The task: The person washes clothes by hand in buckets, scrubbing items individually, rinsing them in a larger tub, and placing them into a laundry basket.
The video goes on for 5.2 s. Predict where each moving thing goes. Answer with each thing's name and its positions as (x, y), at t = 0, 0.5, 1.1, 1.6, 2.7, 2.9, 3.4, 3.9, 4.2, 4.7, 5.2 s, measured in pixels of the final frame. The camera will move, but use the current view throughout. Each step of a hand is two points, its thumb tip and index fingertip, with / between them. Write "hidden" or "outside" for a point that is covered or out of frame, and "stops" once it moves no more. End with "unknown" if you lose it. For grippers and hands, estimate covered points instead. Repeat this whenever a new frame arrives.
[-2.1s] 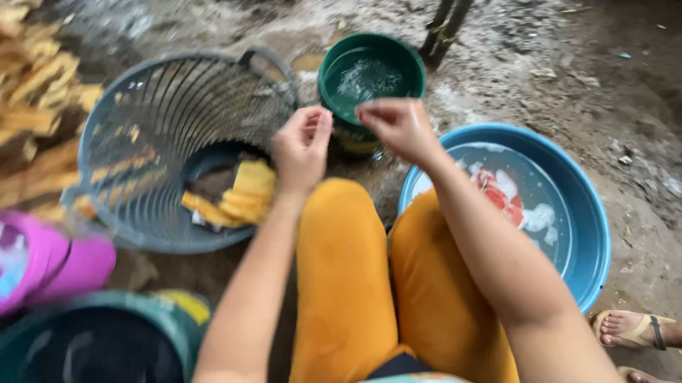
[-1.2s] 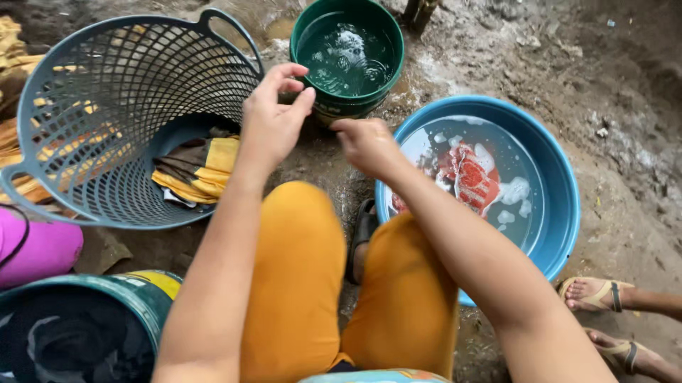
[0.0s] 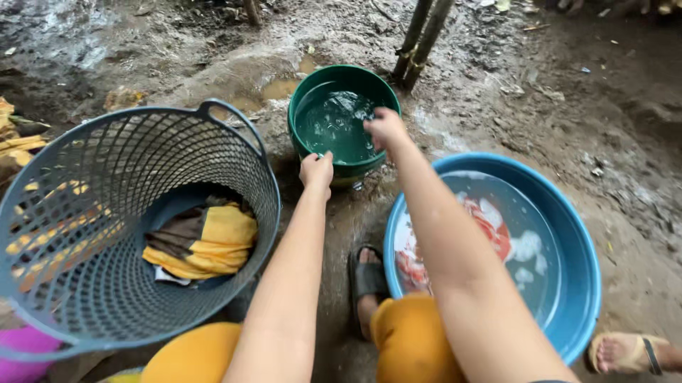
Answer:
small green tub of water: (343, 119) (347, 103) (344, 113) (340, 122) (338, 116) (337, 112) (340, 113) (336, 123) (337, 123) stops
left hand: (330, 150)/(318, 151) (301, 124)/(285, 125) (304, 140)/(291, 140) (313, 161)/(300, 162) (307, 154)/(276, 136) (307, 150)/(278, 128) (296, 141)/(273, 113) (289, 139)/(268, 112) (288, 140)/(272, 126) (313, 144)/(277, 129) (307, 153)/(283, 143)
right hand: (362, 121)/(371, 109) (370, 145)/(376, 143) (372, 156)/(368, 154) (382, 159)/(383, 149) (378, 148)/(375, 152) (379, 146)/(374, 153) (369, 160)/(362, 168) (357, 170)/(352, 176) (357, 168)/(351, 173) (361, 160)/(359, 170) (361, 160)/(360, 165)

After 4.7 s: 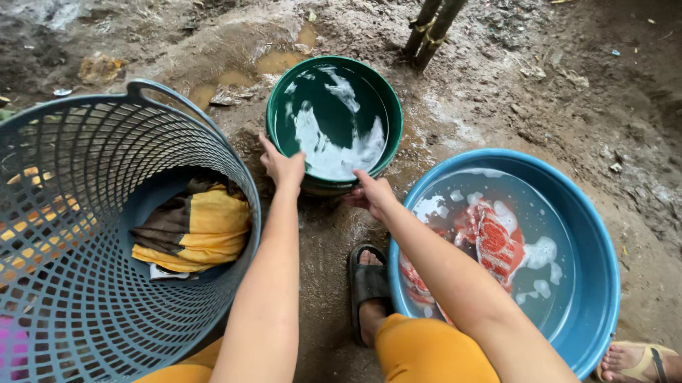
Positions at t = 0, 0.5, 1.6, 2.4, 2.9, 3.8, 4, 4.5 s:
small green tub of water: (334, 122) (331, 121) (308, 150) (303, 139) (309, 141) (300, 146) stops
left hand: (300, 153)/(259, 135) (294, 161)/(268, 149) (299, 215)/(268, 212) (287, 201)/(276, 196) (272, 185)/(248, 175) (270, 186)/(232, 173) (267, 192)/(226, 174) (268, 195)/(248, 184)
right hand: (356, 170)/(354, 180) (356, 168)/(356, 172) (355, 195)/(353, 192) (343, 187)/(343, 189) (331, 196)/(331, 194) (321, 199)/(320, 204) (358, 177)/(369, 201) (351, 172)/(352, 158)

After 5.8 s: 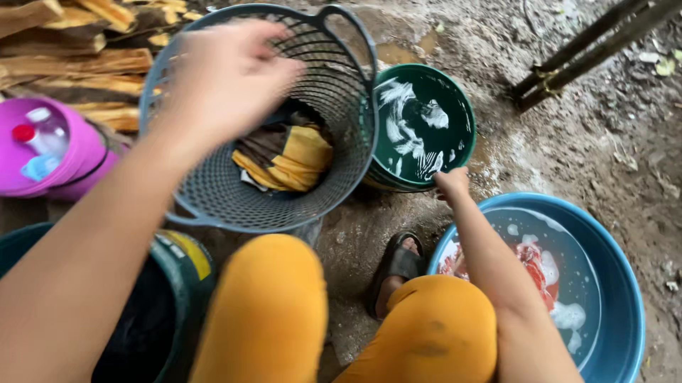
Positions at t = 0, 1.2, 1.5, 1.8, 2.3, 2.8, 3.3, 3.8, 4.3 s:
small green tub of water: (419, 127) (403, 128) (407, 128) (409, 128) (409, 136) (413, 142) (403, 138) (419, 150) (461, 225)
gray-blue plastic laundry basket: (261, 122) (218, 145) (212, 135) (212, 139) (213, 132) (233, 142) (234, 132) (250, 138) (295, 234)
left hand: (294, 67)/(277, 32) (53, 165)/(65, 197) (45, 134)/(50, 164) (39, 140)/(48, 169) (45, 127)/(54, 154) (78, 124)/(82, 151) (106, 122)/(108, 136) (128, 125)/(53, 100) (598, 253)/(620, 203)
right hand: (435, 175)/(457, 171) (354, 152)/(366, 143) (350, 149)/(365, 151) (350, 152)/(366, 152) (350, 164)/(365, 164) (351, 161)/(359, 163) (341, 166)/(355, 155) (361, 176)/(370, 156) (595, 239)/(598, 235)

